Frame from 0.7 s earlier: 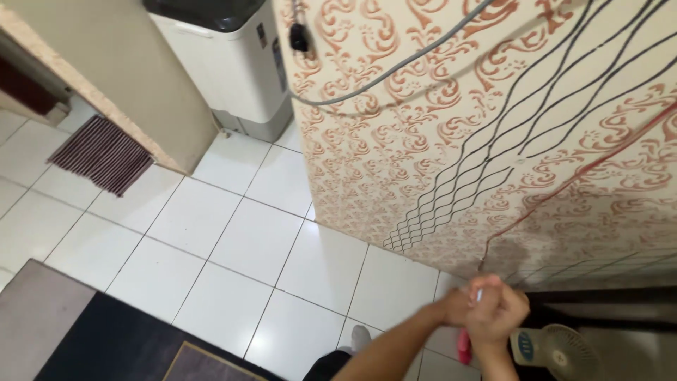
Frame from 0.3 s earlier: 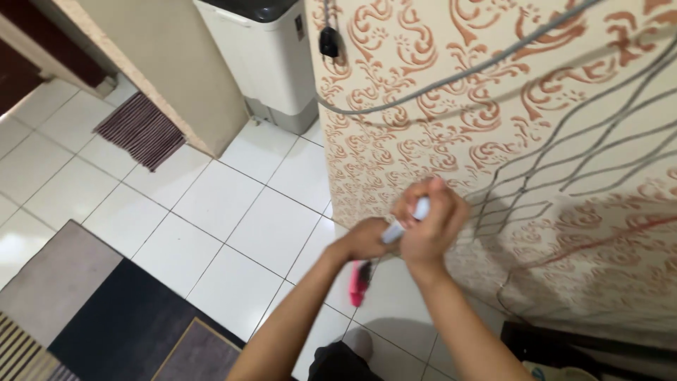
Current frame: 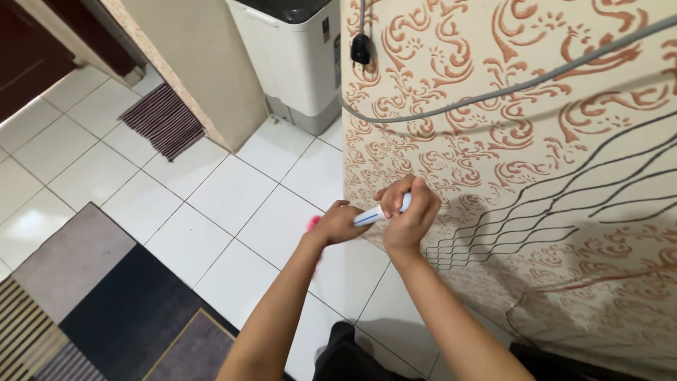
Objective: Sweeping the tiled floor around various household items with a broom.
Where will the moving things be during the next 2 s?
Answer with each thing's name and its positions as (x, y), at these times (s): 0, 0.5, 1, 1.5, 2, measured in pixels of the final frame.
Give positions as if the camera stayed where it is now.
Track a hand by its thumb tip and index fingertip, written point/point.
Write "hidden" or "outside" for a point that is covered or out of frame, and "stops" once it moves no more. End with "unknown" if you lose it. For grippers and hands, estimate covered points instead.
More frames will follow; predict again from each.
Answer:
broom with pink head and white handle: (367, 217) (354, 199) (221, 194) (183, 164) (207, 125)
left hand: (371, 227)/(367, 229) (371, 216)/(365, 218) (267, 214)/(272, 204) (215, 179)/(222, 173) (247, 152)/(255, 145)
right hand: (422, 179)/(401, 204) (402, 113)/(387, 165) (171, 124)/(178, 163) (169, 124)/(175, 156) (179, 20)/(187, 85)

